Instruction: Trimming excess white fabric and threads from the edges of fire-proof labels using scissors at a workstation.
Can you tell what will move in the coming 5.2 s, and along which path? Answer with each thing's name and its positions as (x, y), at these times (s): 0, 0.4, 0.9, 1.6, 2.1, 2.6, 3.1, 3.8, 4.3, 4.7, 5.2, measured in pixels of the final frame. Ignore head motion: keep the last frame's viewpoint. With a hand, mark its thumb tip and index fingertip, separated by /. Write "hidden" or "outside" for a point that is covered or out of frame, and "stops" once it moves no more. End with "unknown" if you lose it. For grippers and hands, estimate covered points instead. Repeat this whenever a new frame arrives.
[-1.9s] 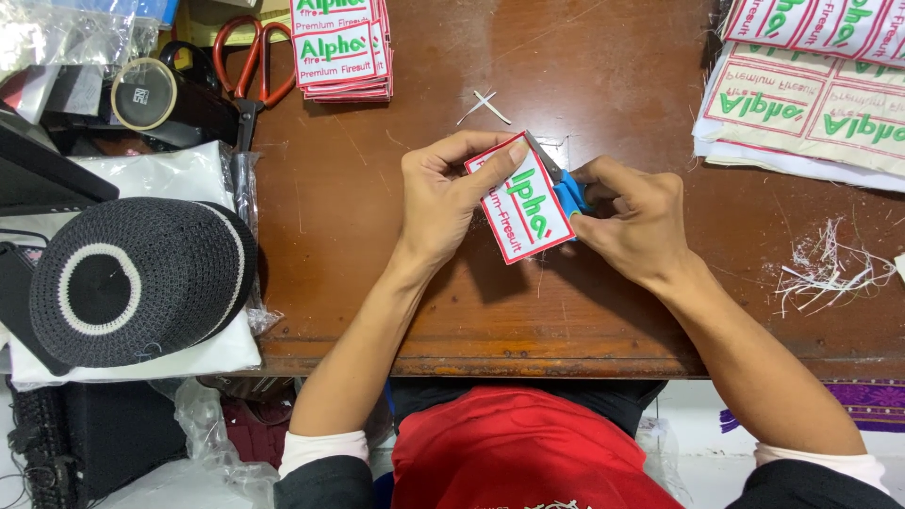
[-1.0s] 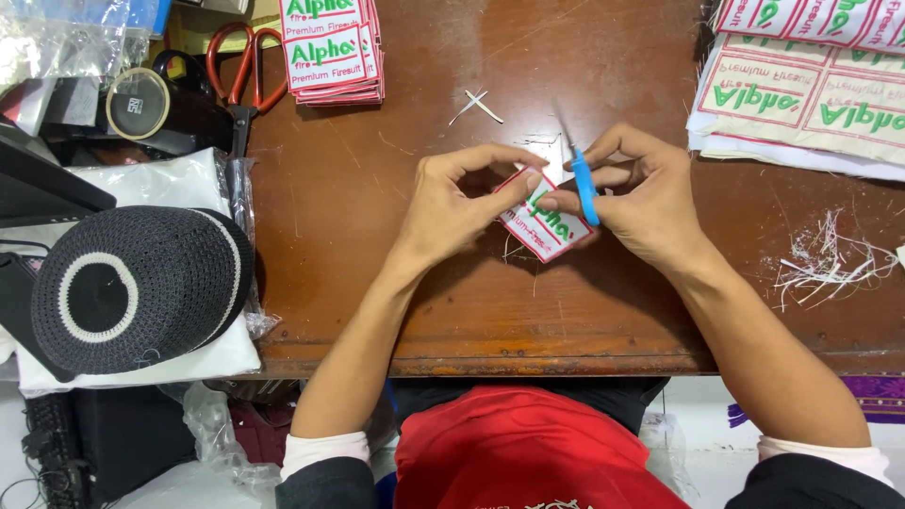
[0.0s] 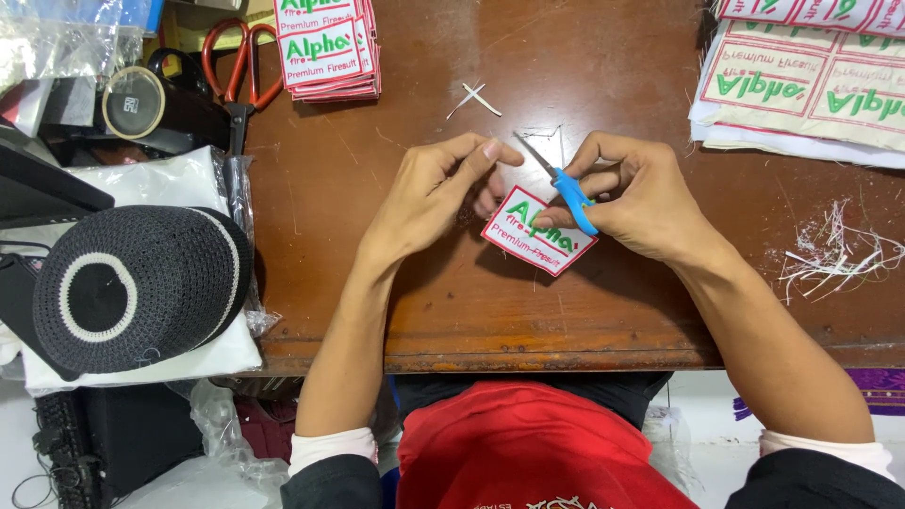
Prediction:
red-bordered Alpha fabric label: (540, 230) (503, 193) (504, 210) (506, 207) (499, 197) (521, 196) (529, 185) (533, 192) (534, 203) (538, 180) (511, 106)
blue-handled scissors: (561, 181) (569, 178) (551, 189) (556, 182) (561, 173) (589, 145) (598, 136) (600, 131) (607, 131) (601, 133) (611, 150)
left hand: (495, 146)/(516, 167) (499, 155)/(493, 137) (498, 163)/(492, 146) (498, 159)/(493, 145) (494, 154)/(488, 139) (493, 165)/(504, 143) (492, 154)/(495, 155) (507, 179)/(513, 139) (529, 183)/(527, 117) (519, 181)/(521, 148) (491, 141)/(491, 112)
right hand: (536, 229)/(557, 192) (536, 237)/(559, 191) (543, 225)/(557, 193) (538, 218)/(548, 197) (546, 206)/(556, 189) (548, 192)/(589, 168) (555, 182)/(599, 160) (556, 181)/(608, 154) (552, 171)/(592, 144) (545, 180)/(585, 152) (564, 205)/(604, 163)

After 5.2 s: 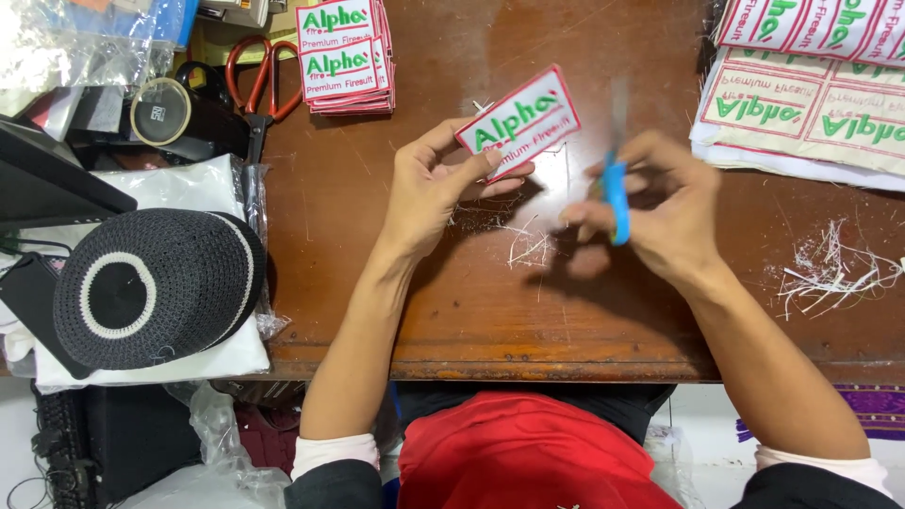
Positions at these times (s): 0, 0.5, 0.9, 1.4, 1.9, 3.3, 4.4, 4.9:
red-bordered Alpha fabric label: (519, 124) (522, 125) (526, 132) (533, 128) (522, 153) (531, 112) (526, 95) (594, 119)
blue-handled scissors: (614, 167) (557, 206) (559, 203) (552, 203) (546, 212) (536, 209) (613, 150) (676, 116)
left hand: (500, 156)/(501, 130) (499, 150)/(485, 121) (501, 153)/(489, 123) (507, 151)/(507, 130) (512, 166)/(505, 148) (502, 141)/(504, 139) (491, 137)/(496, 136) (519, 184)/(523, 186)
right hand: (569, 218)/(607, 179) (543, 254)/(554, 238) (548, 247)/(554, 238) (531, 255)/(541, 224) (530, 266)/(545, 229) (525, 253)/(531, 244) (562, 176)/(587, 170) (609, 126)/(664, 124)

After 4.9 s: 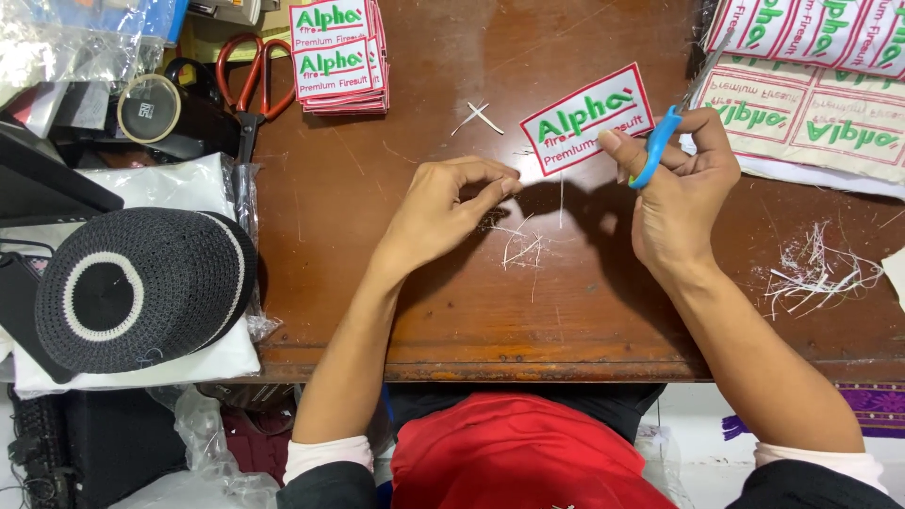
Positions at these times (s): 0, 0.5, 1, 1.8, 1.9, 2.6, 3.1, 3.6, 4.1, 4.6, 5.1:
red-bordered Alpha fabric label: (588, 120) (539, 173) (475, 127) (489, 130) (488, 130) (481, 117) (481, 121) (502, 140) (546, 134) (539, 133) (533, 135)
blue-handled scissors: (669, 119) (608, 145) (547, 207) (546, 202) (550, 197) (541, 208) (545, 203) (614, 144) (602, 166) stops
left hand: (515, 184)/(518, 187) (523, 173)/(525, 154) (495, 157)/(482, 133) (494, 159)/(461, 85) (497, 157)/(435, 71) (493, 148)/(483, 114) (492, 147)/(484, 110) (507, 166)/(503, 126) (538, 177)/(538, 157) (540, 179)/(538, 169) (531, 178)/(531, 170)
right hand: (603, 128)/(657, 127) (555, 172)/(598, 149) (530, 257)/(542, 240) (539, 248)/(534, 230) (539, 245)/(535, 223) (524, 255)/(539, 240) (529, 246)/(539, 235) (562, 169)/(600, 153) (563, 175)/(603, 159) stops

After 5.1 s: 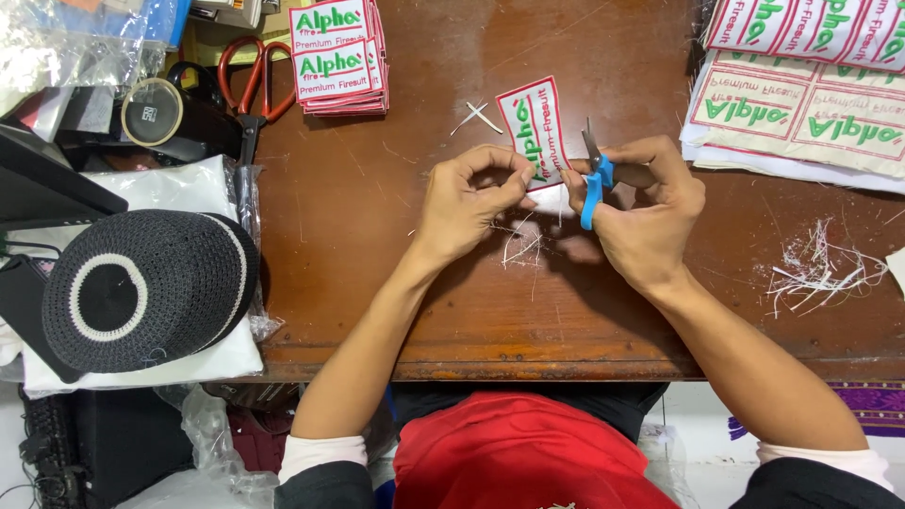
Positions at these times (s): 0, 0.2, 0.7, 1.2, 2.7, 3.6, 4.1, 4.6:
red-bordered Alpha fabric label: (533, 133) (522, 120) (504, 107) (501, 105) (503, 118) (496, 116) (493, 120) (488, 116)
blue-handled scissors: (598, 168) (616, 150) (550, 201) (550, 200) (559, 205) (545, 202) stops
left hand: (532, 177)/(532, 169) (521, 165)/(520, 161) (507, 153)/(505, 148) (506, 151)/(504, 146) (500, 147)/(502, 145) (498, 147)/(493, 133) (491, 146)/(483, 127) (491, 143)/(477, 117)
right hand: (563, 172)/(607, 155) (568, 174)/(613, 150) (533, 247)/(545, 233) (531, 247)/(545, 233) (539, 260)/(554, 232) (531, 251)/(545, 232) (518, 258)/(531, 222) (531, 253)/(537, 231)

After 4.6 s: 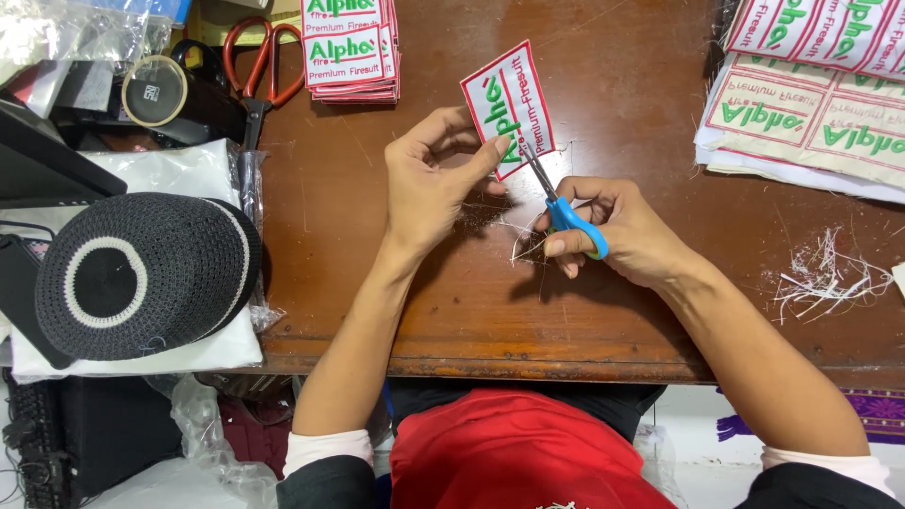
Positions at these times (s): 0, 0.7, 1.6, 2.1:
red-bordered Alpha fabric label: (508, 110) (508, 116) (493, 121) (498, 126)
left hand: (509, 138)/(495, 111) (508, 143)/(495, 123) (509, 143)/(497, 129) (507, 148)/(505, 138)

